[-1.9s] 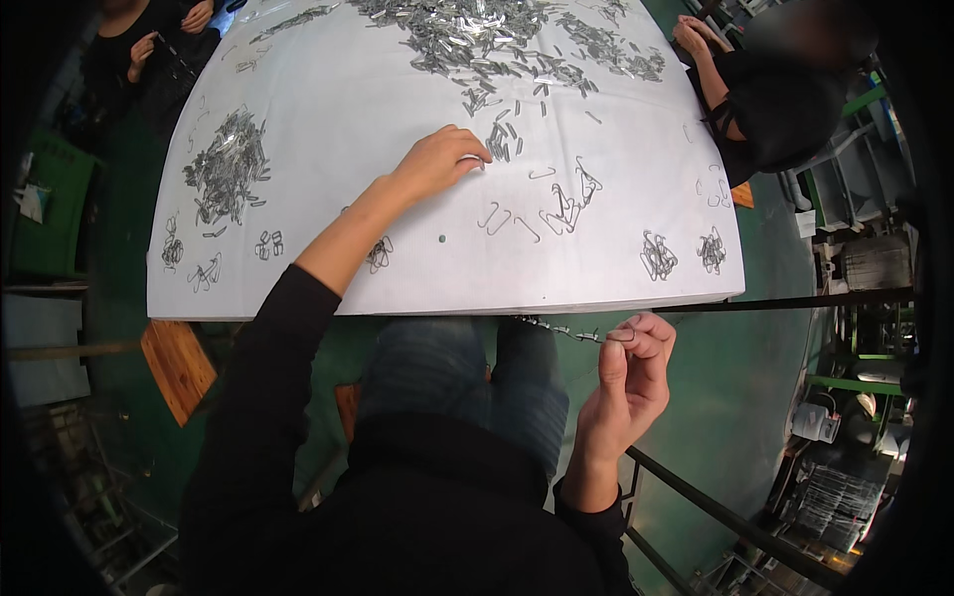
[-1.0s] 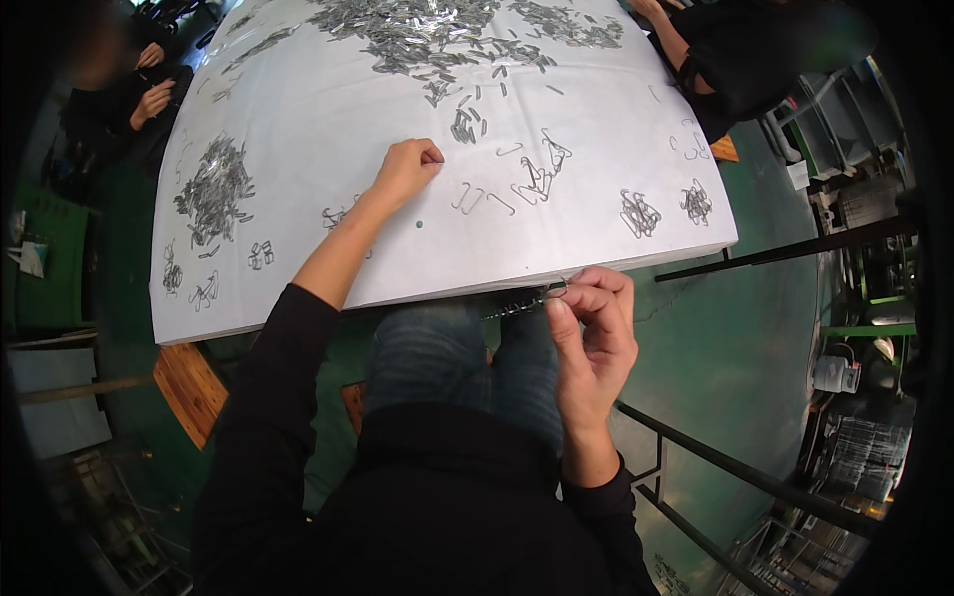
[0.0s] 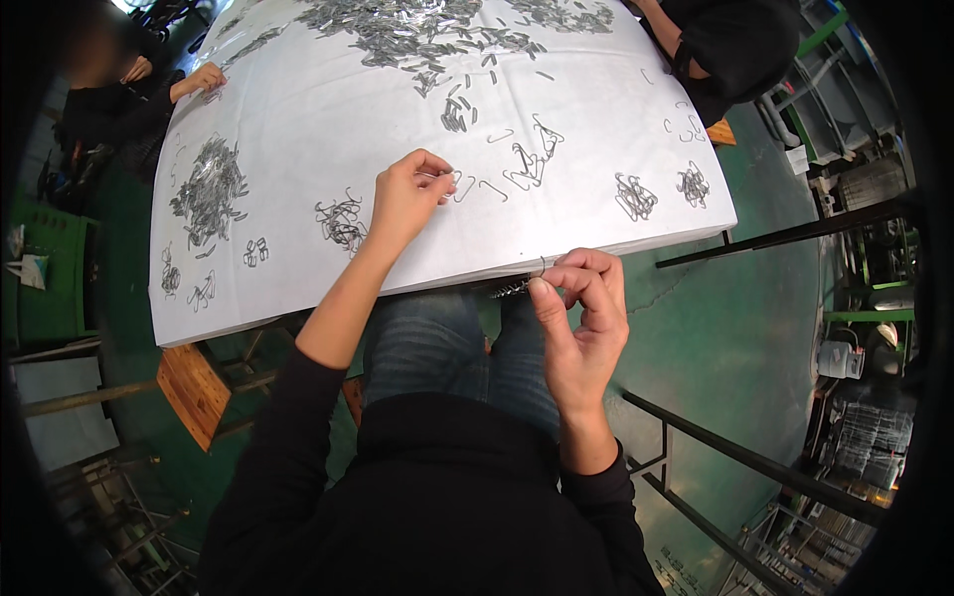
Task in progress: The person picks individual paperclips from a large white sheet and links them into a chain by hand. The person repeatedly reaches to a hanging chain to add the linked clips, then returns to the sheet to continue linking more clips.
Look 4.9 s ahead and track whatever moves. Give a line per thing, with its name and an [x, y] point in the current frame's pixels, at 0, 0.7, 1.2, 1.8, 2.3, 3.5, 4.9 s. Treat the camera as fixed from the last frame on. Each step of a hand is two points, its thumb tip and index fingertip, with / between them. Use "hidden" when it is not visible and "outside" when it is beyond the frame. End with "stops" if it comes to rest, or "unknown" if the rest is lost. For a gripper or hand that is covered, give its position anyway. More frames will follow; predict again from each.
linked metal clip chain: [514, 288] [506, 300] [529, 284] [525, 293] [576, 239] [752, 515] outside
flat silver clip: [450, 182] [532, 238] [537, 265] [553, 276] [614, 251] hidden hidden
bent wire hook: [499, 137] [499, 137] [499, 137] [510, 141] [653, 244] hidden hidden
left hand: [448, 175]/[449, 169] [530, 237]/[529, 235] [523, 277]/[521, 260] [545, 286]/[547, 272] [594, 263]/[596, 245] [673, 241]/[692, 226] [706, 295]/[715, 291]
right hand: [533, 285]/[544, 281] [533, 289]/[542, 283] [544, 277]/[557, 253] [511, 143]/[515, 138] [664, 242]/[654, 238] unknown

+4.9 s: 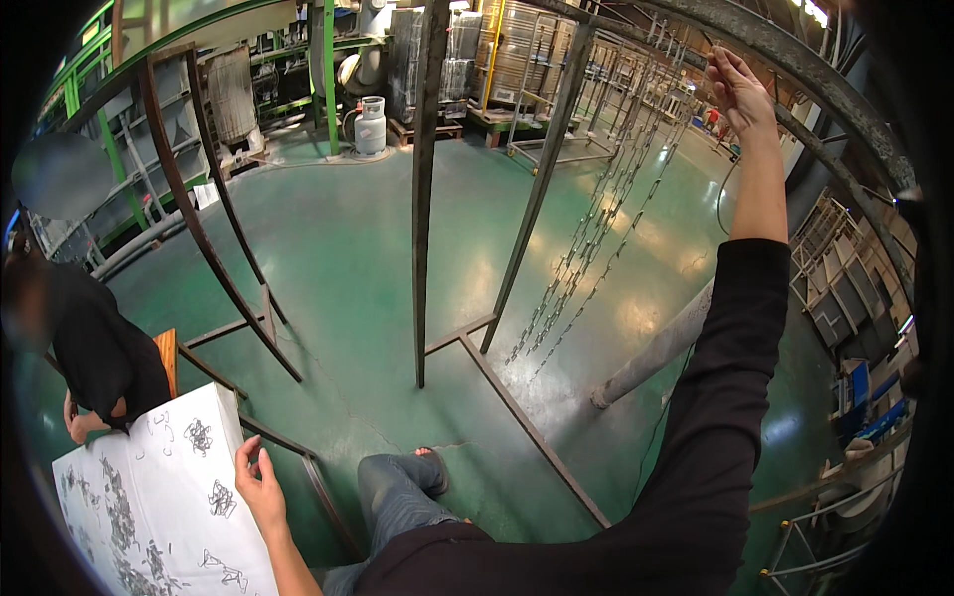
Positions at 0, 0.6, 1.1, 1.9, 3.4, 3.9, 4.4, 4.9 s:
linked metal clip chain: [626, 238] [590, 271] [590, 271] [590, 271] hidden hidden hidden hidden
linked metal clip chain: hidden hidden [567, 318] [542, 364] hidden [346, 426] [307, 457] [300, 479]
left hand: [260, 451]/[256, 439] [264, 452]/[258, 439] [255, 501]/[253, 493] [266, 510]/[263, 503] unknown
right hand: [716, 52]/[711, 47] [706, 39]/[703, 35] [575, 336]/[578, 326] [554, 347]/[558, 345] [466, 386]/[472, 379] [342, 394]/[347, 390] [305, 418]/[310, 416] [284, 447]/[292, 443]

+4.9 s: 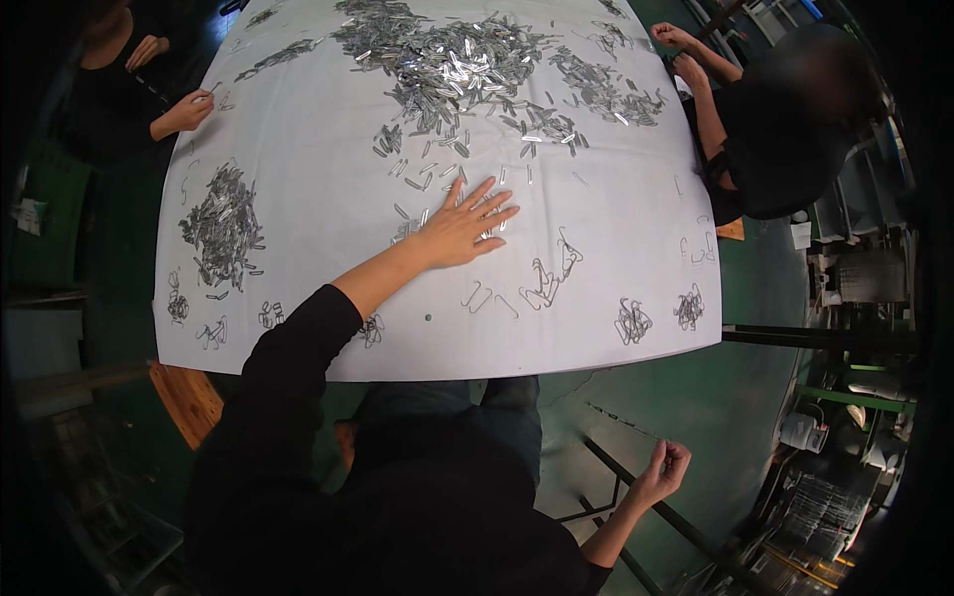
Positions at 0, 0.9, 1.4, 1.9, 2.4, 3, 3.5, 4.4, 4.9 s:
linked metal clip chain: [620, 420] [543, 426] [521, 421] [517, 410] [508, 426] [502, 424] [503, 414] [506, 412] [504, 406]
flat silver clip: hidden [516, 291] [546, 404] [534, 413] [515, 428] [507, 426] [511, 414] hidden hidden
bent wire hook: hidden hidden hidden hidden [565, 235] [565, 235] [559, 252] [533, 419] [528, 410]
flat silver clip: hidden [410, 277] [410, 277] [410, 277] [410, 277] [410, 277] [410, 277] [410, 277] [439, 283]
left hand: [496, 239]/[511, 203] [512, 297]/[514, 286] [543, 409]/[541, 400] [525, 419]/[528, 412] [504, 429]/[511, 423] [500, 424]/[504, 420] [504, 415]/[507, 411] [490, 392]/[489, 381] [442, 289]/[440, 278]
right hand: [662, 442]/[662, 450] [573, 435]/[582, 441] [538, 419]/[547, 427] [566, 371]/[585, 356] [565, 269]/[573, 258] [631, 303]/[638, 298] [556, 261]/[560, 261] [525, 423]/[533, 420] [520, 416]/[525, 414]

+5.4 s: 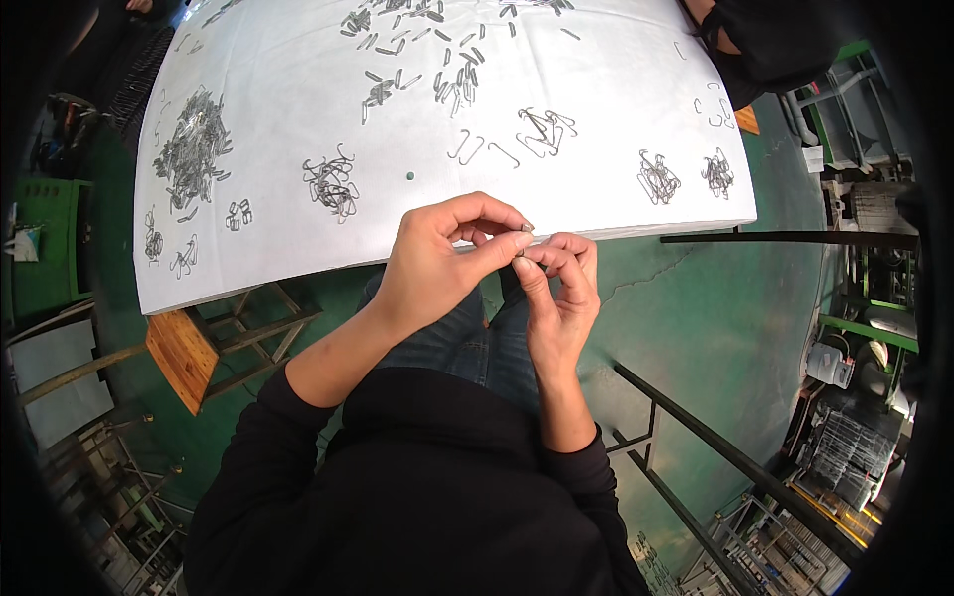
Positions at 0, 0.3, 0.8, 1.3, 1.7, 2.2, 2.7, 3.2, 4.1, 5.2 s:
flat silver clip: [526, 231] [529, 248] [523, 260] [520, 260] [523, 257] [527, 257] hidden hidden hidden hidden
bent wire hook: hidden hidden hidden hidden [555, 172] [548, 252] [554, 264] [547, 271] hidden hidden
flat silver clip: hidden hidden hidden hidden hidden hidden hidden [381, 112] [541, 246] [538, 268]
left hand: [517, 241]/[519, 229] [517, 259]/[518, 248] [517, 268]/[518, 257] [515, 271]/[515, 260] [515, 265]/[518, 254] [515, 265]/[521, 248] [527, 272]/[532, 229] [381, 117]/[373, 114] [527, 256]/[531, 244] [523, 278]/[530, 263]
right hand: [515, 261]/[523, 256] [540, 256]/[542, 250] [548, 144]/[554, 140] [549, 143]/[551, 137] [558, 177]/[557, 177] [552, 260]/[553, 259] [558, 266]/[563, 262] [547, 274]/[553, 275] [549, 257]/[555, 256] [573, 242]/[568, 237]

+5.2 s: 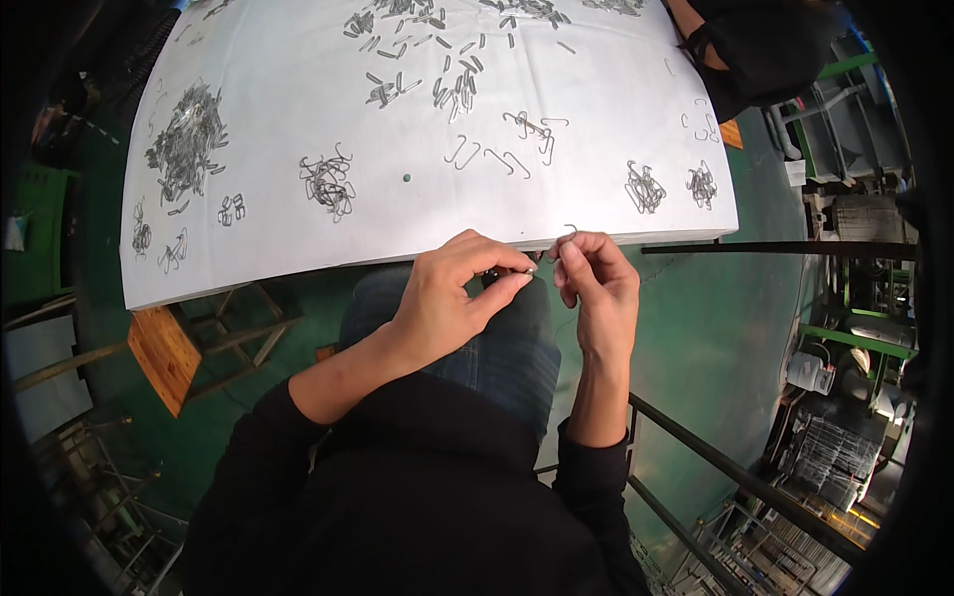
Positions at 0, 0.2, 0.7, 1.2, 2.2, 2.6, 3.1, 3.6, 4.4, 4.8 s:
linked metal clip chain: [507, 273] [514, 272] [509, 270] [513, 266] [526, 255] [520, 267] [507, 264] [510, 257] [505, 262] [515, 264]
bent wire hook: [565, 238] [554, 275] [565, 277] [547, 270] hidden hidden hidden hidden hidden hidden
flat silver clip: hidden hidden hidden [418, 86] [547, 257] [544, 267] [530, 261] hidden hidden hidden
bent wire hook: hidden hidden hidden hidden hidden [552, 120] [556, 256] [558, 262] [525, 260] hidden
flat silver clip: hidden hidden hidden hidden hidden hidden hidden hidden [524, 201] [544, 239]
left hand: [517, 279]/[525, 265] [524, 280]/[535, 265] [481, 204]/[481, 177] [415, 93]/[411, 86] [530, 265]/[538, 255] [535, 274]/[539, 264] [512, 269]/[522, 256] [511, 256]/[518, 244] [518, 203]/[515, 197] [529, 246]/[534, 236]
right hand: [566, 246]/[561, 241] [555, 279]/[557, 272] [564, 281]/[567, 274] [540, 279]/[545, 269] [580, 210]/[582, 201] [552, 124]/[557, 121] [556, 263]/[559, 256] [549, 266]/[561, 264] [517, 271]/[527, 263] [516, 266]/[529, 258]

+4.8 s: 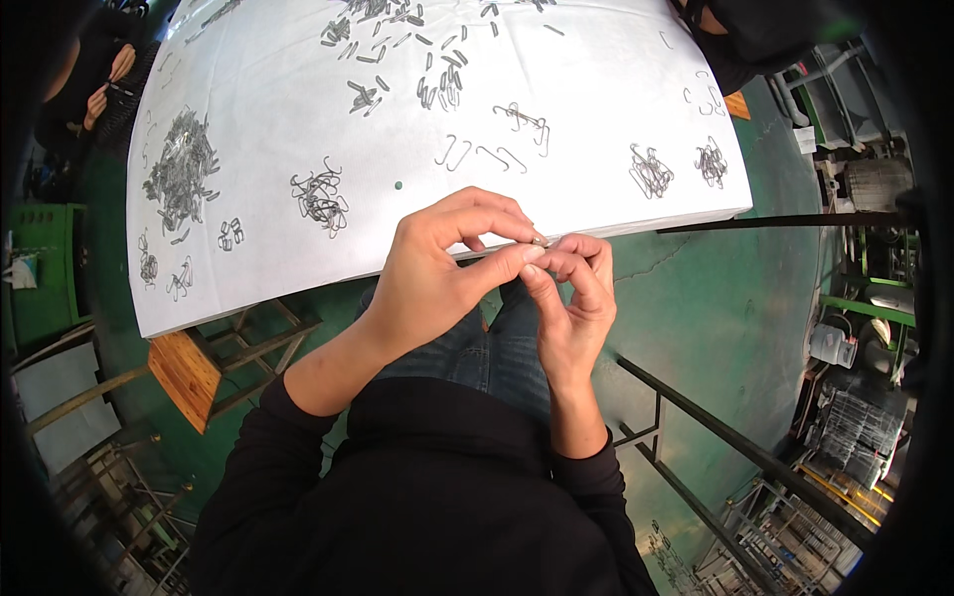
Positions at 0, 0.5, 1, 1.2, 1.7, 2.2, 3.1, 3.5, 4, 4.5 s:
linked metal clip chain: [514, 268] [518, 273] [505, 270] [501, 269] [518, 263] [508, 264] [507, 286] [510, 290] [509, 290] [503, 276]
flat silver clip: [540, 243] [542, 272] [535, 268] [531, 264] hidden hidden hidden hidden hidden hidden
bent wire hook: hidden [541, 132] [566, 150] [571, 219] [555, 252] [563, 266] [543, 284] [538, 282] [531, 279] [526, 265]
flat silver clip: hidden hidden hidden hidden hidden hidden hidden hidden [461, 81] [530, 241]
left hand: [524, 251]/[529, 240] [526, 282]/[538, 270] [519, 275]/[530, 263] [515, 276]/[528, 261] [527, 273]/[539, 238] [441, 106]/[435, 91] [452, 111]/[449, 98] [439, 111]/[448, 101] [442, 104]/[451, 95] [523, 246]/[526, 232]
right hand: [515, 271]/[528, 260] [551, 136]/[548, 134] [566, 147]/[565, 157] [574, 230]/[570, 225] [556, 259]/[564, 253] [553, 274]/[561, 269] [537, 293]/[542, 286] [529, 291]/[539, 285] [524, 291]/[531, 288] [526, 275]/[534, 268]

